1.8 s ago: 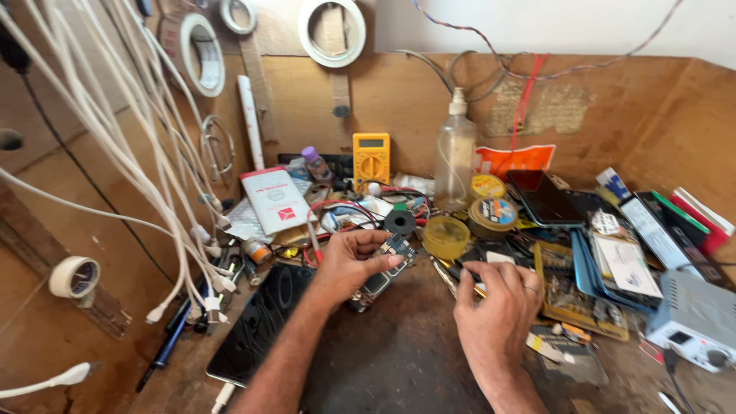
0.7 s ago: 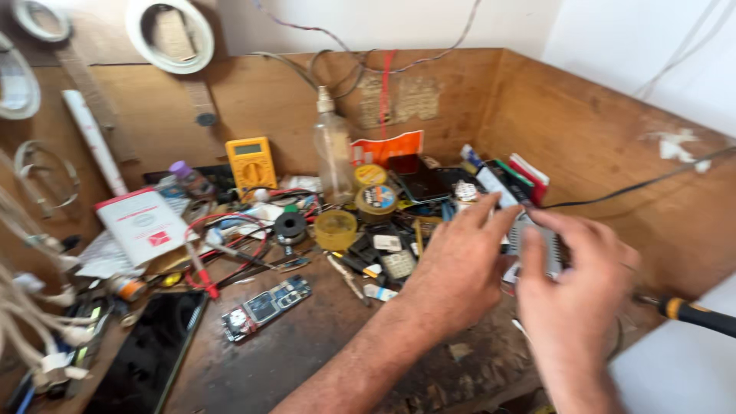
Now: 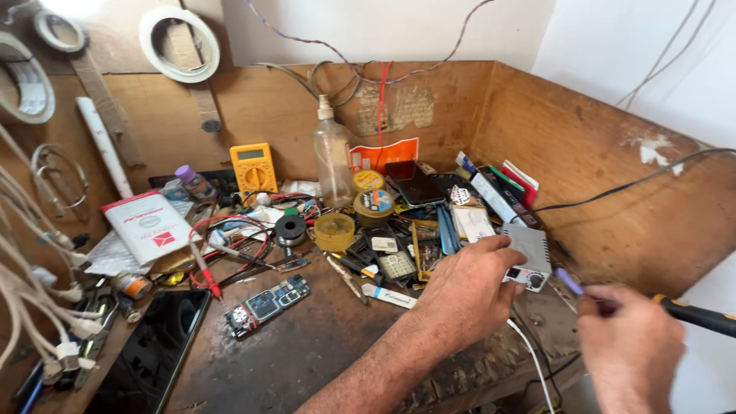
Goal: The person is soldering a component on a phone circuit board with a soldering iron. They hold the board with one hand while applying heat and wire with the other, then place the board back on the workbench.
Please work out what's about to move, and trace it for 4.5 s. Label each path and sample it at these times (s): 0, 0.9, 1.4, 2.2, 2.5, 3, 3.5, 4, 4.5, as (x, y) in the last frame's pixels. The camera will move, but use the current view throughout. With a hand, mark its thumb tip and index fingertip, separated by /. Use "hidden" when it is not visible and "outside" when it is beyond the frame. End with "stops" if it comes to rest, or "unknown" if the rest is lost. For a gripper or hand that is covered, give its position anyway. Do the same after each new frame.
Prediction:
phone circuit board: (268, 305) (268, 305) (268, 305) (267, 277) (269, 266) (268, 267) (265, 267) (258, 266) (258, 268)
purple soldering iron: (584, 294) (342, 226) (344, 251) (349, 257) (346, 254) (351, 255) (347, 257) (343, 262) (341, 268)
left hand: (516, 291)/(521, 262) (344, 220)/(350, 231) (338, 274)/(344, 266) (280, 273)/(274, 266) (280, 256)/(280, 245) (280, 250)/(276, 244) (278, 252)/(275, 245) stops
right hand: (587, 298)/(595, 290) (376, 287)/(382, 274) (360, 249)/(348, 238) (349, 254)/(336, 243) (332, 247)/(330, 245) (340, 248)/(331, 241) (330, 252)/(326, 242) (323, 259)/(322, 251) (321, 265)/(320, 254)

